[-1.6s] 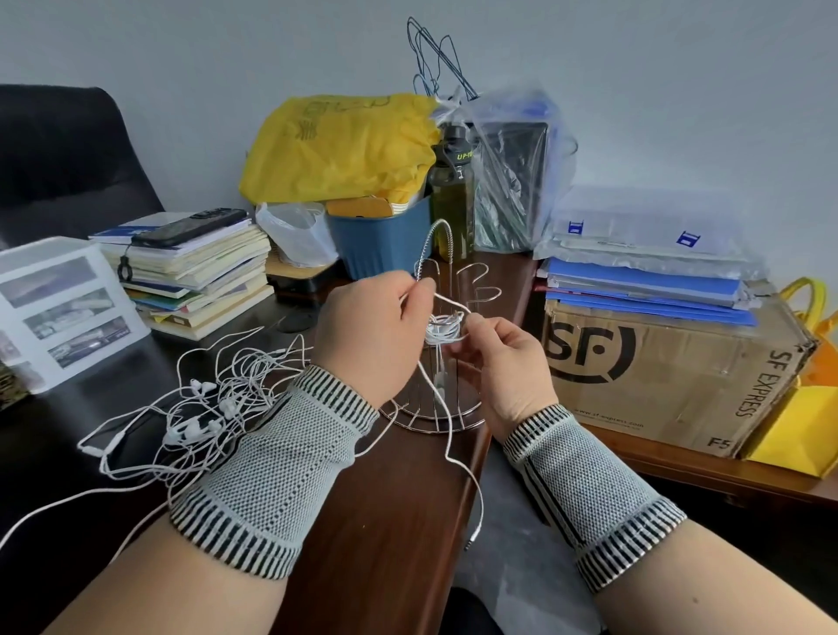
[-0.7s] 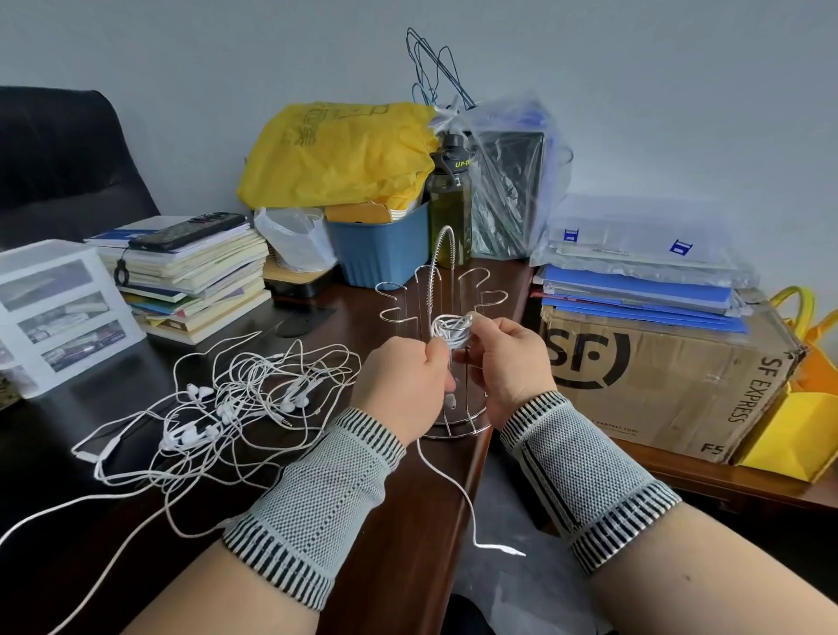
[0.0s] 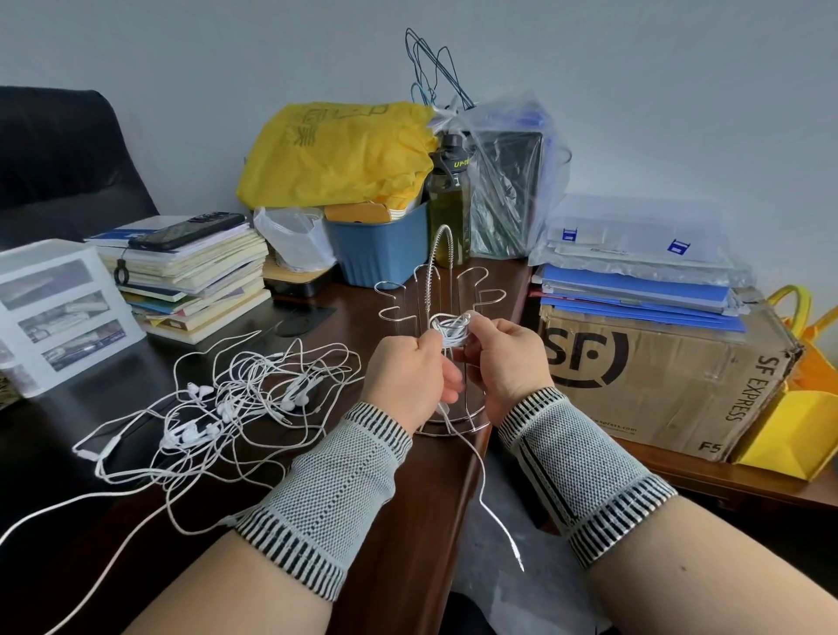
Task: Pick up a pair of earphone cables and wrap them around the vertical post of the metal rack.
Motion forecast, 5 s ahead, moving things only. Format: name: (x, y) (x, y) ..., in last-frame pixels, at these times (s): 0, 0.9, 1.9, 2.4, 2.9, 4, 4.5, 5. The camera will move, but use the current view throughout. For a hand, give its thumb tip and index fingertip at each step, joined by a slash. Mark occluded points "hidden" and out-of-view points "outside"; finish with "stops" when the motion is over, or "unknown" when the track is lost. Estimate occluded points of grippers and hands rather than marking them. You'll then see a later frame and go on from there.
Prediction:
metal wire rack: (453, 356) (445, 333) (441, 324) (445, 353) (446, 353) (441, 329) (436, 322) (437, 352)
left hand: (430, 330)/(457, 379) (447, 354)/(465, 408) (444, 362)/(437, 395) (414, 286)/(415, 338) (427, 314)/(409, 368) (451, 367)/(441, 406) (443, 349)/(432, 370) (417, 308)/(416, 346)
right hand: (466, 314)/(472, 336) (461, 333)/(469, 340) (442, 357)/(438, 352) (460, 324)/(448, 350) (467, 316)/(458, 346) (456, 349)/(467, 353) (432, 361)/(430, 348) (455, 326)/(445, 343)

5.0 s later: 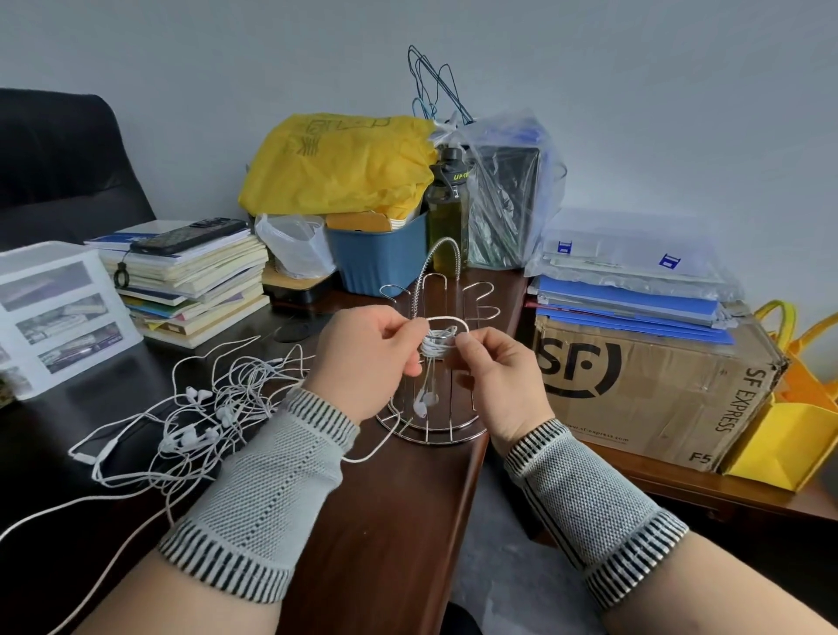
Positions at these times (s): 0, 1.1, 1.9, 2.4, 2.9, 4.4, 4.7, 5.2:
metal wire rack: (439, 359) (441, 359) (435, 329) (437, 360) (443, 361) (443, 333) (445, 361) (450, 366)
left hand: (421, 316)/(419, 352) (418, 351)/(432, 385) (447, 356)/(435, 385) (408, 345)/(413, 375) (416, 322)/(411, 368) (456, 365)/(456, 383) (423, 357)/(425, 361) (453, 356)/(447, 337)
right hand: (457, 334)/(447, 350) (454, 324)/(450, 348) (451, 373)/(427, 349) (449, 349)/(450, 363) (463, 318)/(459, 344) (439, 350)/(448, 376) (453, 346)/(452, 365) (463, 343)/(470, 361)

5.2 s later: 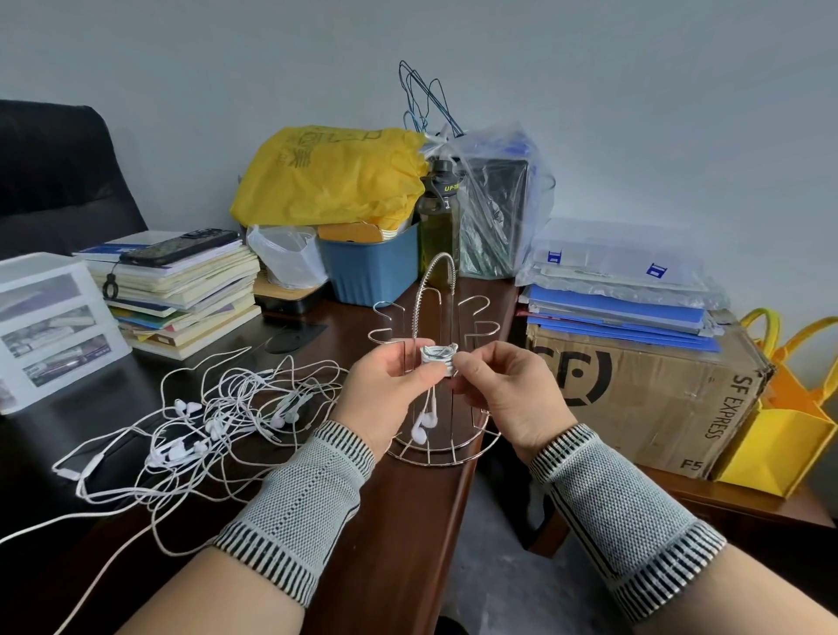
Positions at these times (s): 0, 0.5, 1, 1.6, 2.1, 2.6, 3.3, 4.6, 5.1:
left hand: (443, 366)/(437, 347) (441, 366)/(441, 353) (440, 371)/(436, 358) (438, 368)/(435, 364) (435, 369)/(435, 364) (433, 367)/(434, 363) (432, 365)/(432, 363) (429, 351)/(400, 375) (430, 340)/(420, 359)
right hand: (452, 354)/(460, 371) (477, 331)/(477, 332) (446, 324)/(435, 317) (436, 326)/(436, 316) (430, 335)/(428, 340) (439, 343)/(428, 353) (437, 340)/(421, 340) (451, 362)/(409, 338) (445, 358)/(410, 333)

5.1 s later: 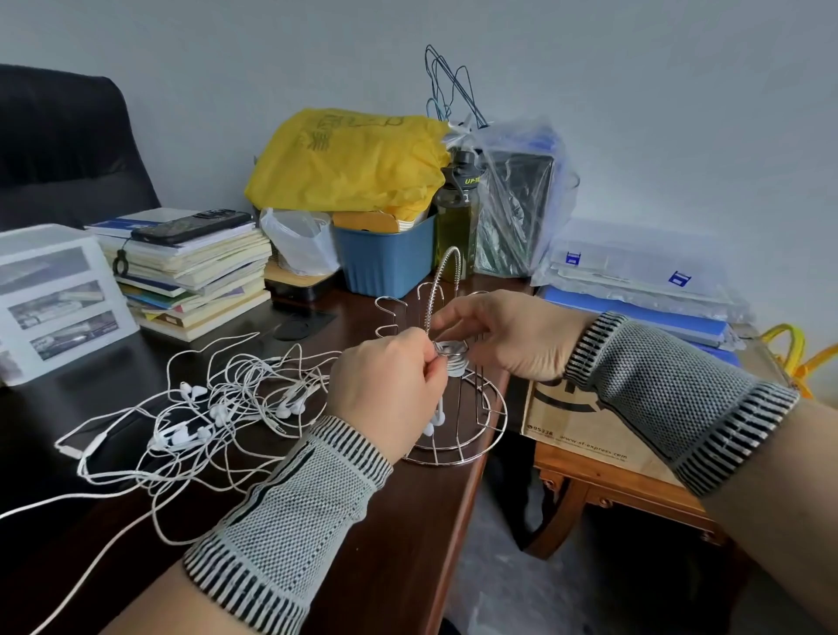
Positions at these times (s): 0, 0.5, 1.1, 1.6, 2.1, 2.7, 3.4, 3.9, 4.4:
left hand: (447, 341)/(435, 359) (422, 355)/(430, 369) (422, 315)/(418, 359) (456, 326)/(439, 375) (456, 339)/(445, 356) (418, 372)/(424, 367) (426, 386)/(431, 394) (412, 375)/(416, 386) (412, 374)/(417, 385)
right hand: (461, 359)/(426, 331) (469, 341)/(439, 330) (472, 326)/(459, 382) (464, 325)/(461, 369) (466, 326)/(462, 362) (482, 380)/(474, 393) (446, 382)/(445, 401) (442, 397)/(439, 416) (439, 403)/(447, 429)

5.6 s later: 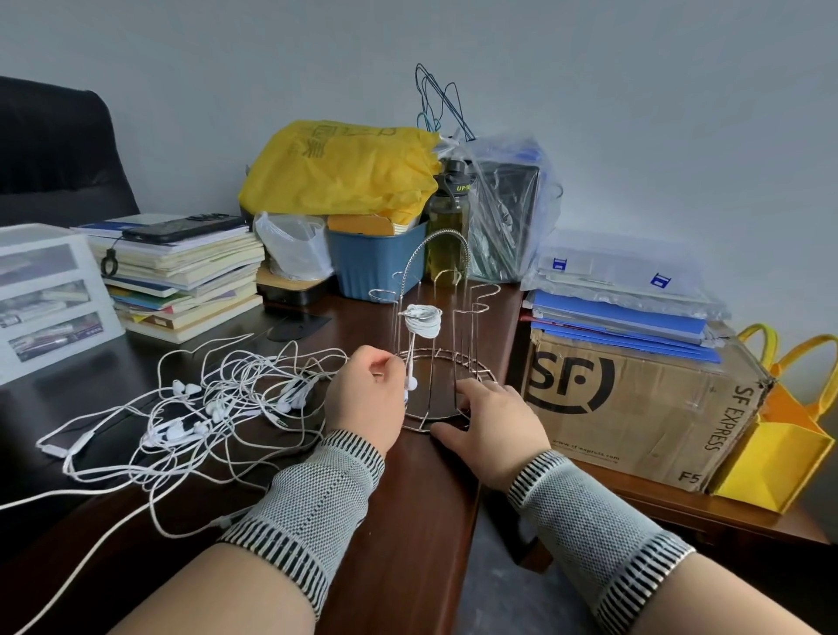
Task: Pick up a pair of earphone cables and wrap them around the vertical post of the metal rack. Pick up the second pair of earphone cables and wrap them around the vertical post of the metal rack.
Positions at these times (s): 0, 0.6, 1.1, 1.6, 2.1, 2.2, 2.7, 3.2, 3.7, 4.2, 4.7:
white wired earphones: (422, 322) (403, 320) (406, 319) (408, 315) (406, 309) (389, 324) stops
white wired earphones: (291, 395) (291, 395) (291, 395) (291, 395) (291, 395) (291, 395) (291, 395) (291, 395) (304, 419) (310, 419) (312, 425)
left hand: (389, 354)/(397, 367) (402, 362)/(408, 367) (400, 371)/(401, 366) (395, 372)/(398, 358) (382, 369)/(396, 345) (358, 357)/(374, 337) (272, 393)/(283, 384) (283, 410)/(295, 405) (284, 423)/(290, 442) (292, 419)/(297, 412) (294, 421)/(301, 413)
right hand: (429, 418)/(451, 376) (422, 414)/(431, 394) (429, 411)/(430, 398) (420, 408)/(430, 403) (425, 438)/(428, 428) (403, 439)/(405, 429) (347, 399)/(330, 389) (335, 393)/(324, 371) (333, 411)/(318, 405) (342, 399)/(337, 389) (350, 404)/(348, 394)

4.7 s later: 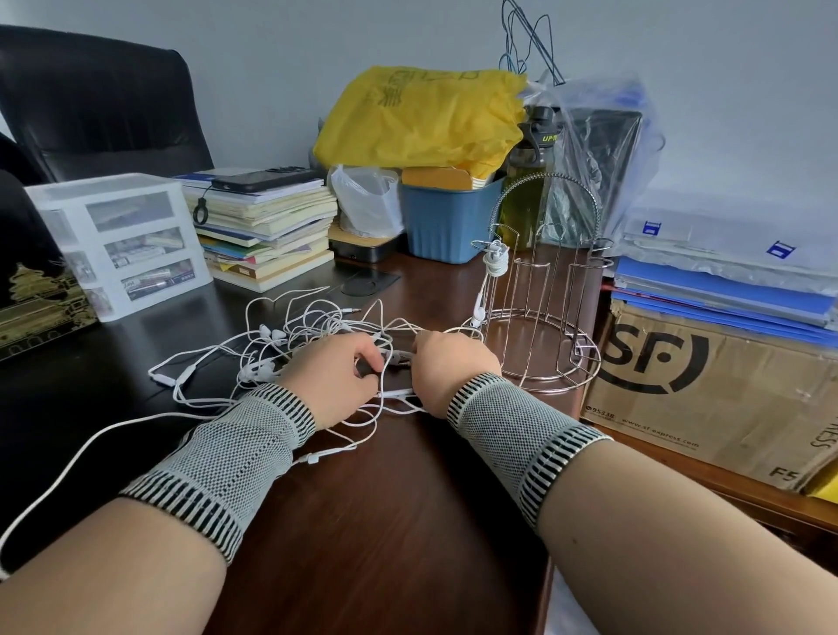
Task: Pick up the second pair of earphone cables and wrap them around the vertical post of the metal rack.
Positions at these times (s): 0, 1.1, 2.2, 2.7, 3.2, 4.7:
white wired earphones: (395, 376) (434, 359) (558, 268) (572, 255) (604, 263) (584, 306)
left hand: (375, 371)/(383, 364) (339, 319)/(339, 338) (541, 181)/(534, 194) (541, 171)/(556, 255) (554, 262)/(536, 279) (435, 348)/(439, 316)
right hand: (429, 359)/(424, 350) (494, 308)/(504, 316) (551, 234)/(570, 235) (664, 181)/(706, 178) (691, 193)/(732, 201) (702, 242)/(731, 247)

